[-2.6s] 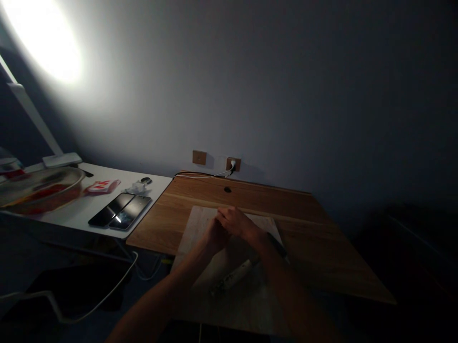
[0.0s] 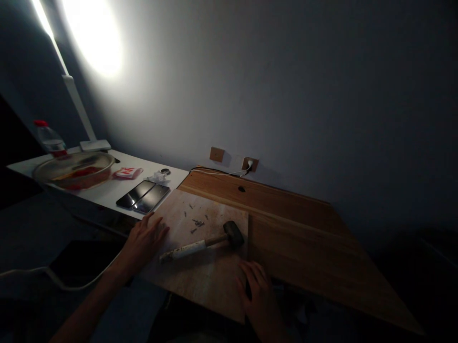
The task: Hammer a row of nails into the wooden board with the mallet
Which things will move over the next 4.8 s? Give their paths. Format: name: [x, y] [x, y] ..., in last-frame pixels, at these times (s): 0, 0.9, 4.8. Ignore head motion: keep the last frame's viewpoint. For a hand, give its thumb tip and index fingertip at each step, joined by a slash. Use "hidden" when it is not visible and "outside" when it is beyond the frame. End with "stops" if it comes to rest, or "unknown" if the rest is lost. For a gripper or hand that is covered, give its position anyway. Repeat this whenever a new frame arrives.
black-headed mallet with pale handle: [205, 244] [205, 244] [308, 290]
pale wooden board: [199, 247] [245, 270] [242, 268]
left hand: [166, 230]/[164, 220] [204, 252]/[208, 241] [275, 234]/[277, 232]
right hand: [240, 278]/[237, 265] [315, 295]/[308, 288] [302, 284]/[298, 275]

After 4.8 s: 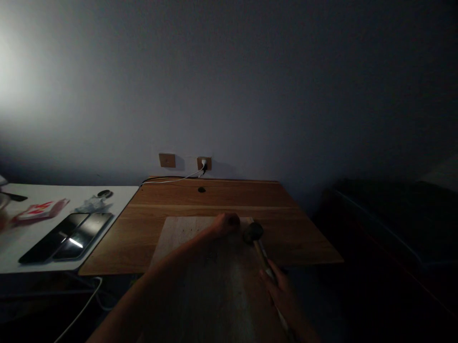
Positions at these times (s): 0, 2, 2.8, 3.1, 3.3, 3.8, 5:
right hand: [260, 267]/[260, 258] [253, 262]/[254, 260] [250, 251]/[251, 248] [251, 252]/[252, 251] [252, 250]/[252, 248] stops

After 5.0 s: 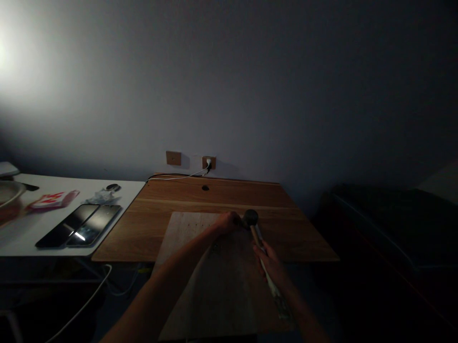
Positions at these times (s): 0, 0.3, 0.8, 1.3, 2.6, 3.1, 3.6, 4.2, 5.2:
black-headed mallet with pale handle: [263, 259] [263, 258] [263, 259] [264, 260] [266, 262] [265, 263] [266, 264] [265, 259] [253, 257]
left hand: [239, 229]/[241, 226] [240, 229]/[242, 226] [239, 229]/[241, 225] [239, 230]/[242, 226] [227, 228]/[235, 225] [229, 227]/[234, 225] stops
right hand: [252, 244]/[251, 243] [252, 244]/[251, 244] [252, 245]/[251, 245] [253, 246]/[252, 244] [255, 249]/[255, 249] [255, 248]/[253, 248] [255, 248]/[254, 251] [254, 245]/[254, 246] [242, 244]/[243, 247]

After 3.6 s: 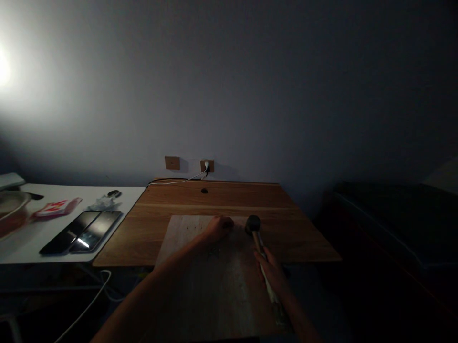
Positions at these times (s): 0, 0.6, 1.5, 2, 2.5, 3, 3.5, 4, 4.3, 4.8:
black-headed mallet with pale handle: [265, 265] [263, 260] [251, 258] [251, 260] [256, 264] [259, 263] [258, 263] [248, 259] [245, 258] [243, 257]
left hand: [228, 229]/[233, 227] [228, 229]/[231, 226] [227, 230]/[230, 228] [227, 230]/[229, 229] [209, 254]/[211, 249] [212, 254]/[214, 247] [218, 230]/[223, 228] stops
right hand: [253, 249]/[253, 253] [252, 246]/[252, 247] [239, 245]/[242, 249] [239, 247]/[241, 250] [244, 250]/[246, 250] [247, 250]/[248, 250] [246, 251]/[247, 250] [237, 246]/[239, 248] [233, 245]/[236, 249] [232, 245]/[235, 248]

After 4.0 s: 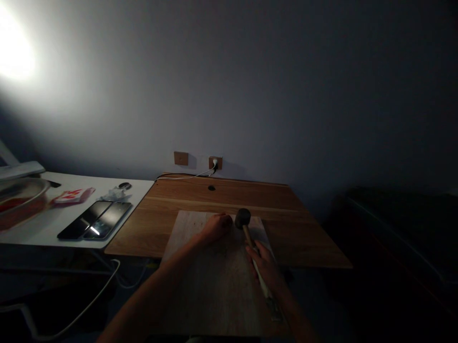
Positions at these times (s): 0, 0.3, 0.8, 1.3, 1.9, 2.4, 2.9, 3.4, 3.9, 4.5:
black-headed mallet with pale handle: [255, 259] [252, 257] [250, 256] [249, 257] [250, 254] [253, 264] [255, 268] [255, 269] [255, 269] [247, 257]
left hand: [226, 227]/[230, 225] [227, 228]/[229, 227] [228, 227]/[229, 227] [228, 228]/[229, 226] [227, 228]/[229, 226] [220, 249]/[219, 244] [214, 244]/[216, 243] [215, 227]/[219, 227] stops
right hand: [245, 245]/[245, 247] [241, 244]/[243, 248] [239, 244]/[242, 247] [239, 244]/[240, 246] [241, 238]/[240, 237] [241, 245]/[242, 243] [242, 254]/[243, 252] [243, 255]/[244, 252] [243, 255]/[244, 253] [234, 238]/[234, 238]

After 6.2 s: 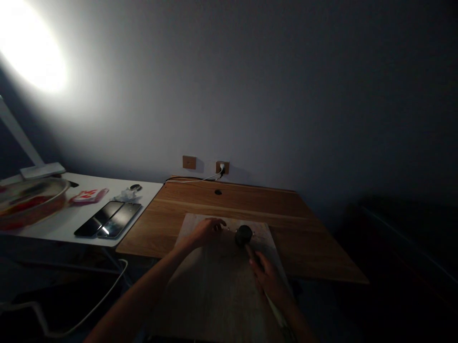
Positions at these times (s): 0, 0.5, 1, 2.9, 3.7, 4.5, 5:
black-headed mallet with pale handle: [260, 273] [261, 274] [257, 270] [263, 276] [260, 275] [240, 253] [235, 255]
left hand: [216, 233]/[225, 229] [216, 228]/[221, 227] [216, 230]/[220, 226] [216, 236]/[219, 233] [209, 229]/[214, 227] stops
right hand: [249, 257]/[248, 255] [249, 257]/[250, 253] [244, 254]/[243, 252] [253, 260]/[251, 257] [249, 261]/[248, 256] [227, 238]/[227, 238] [222, 239]/[223, 240]

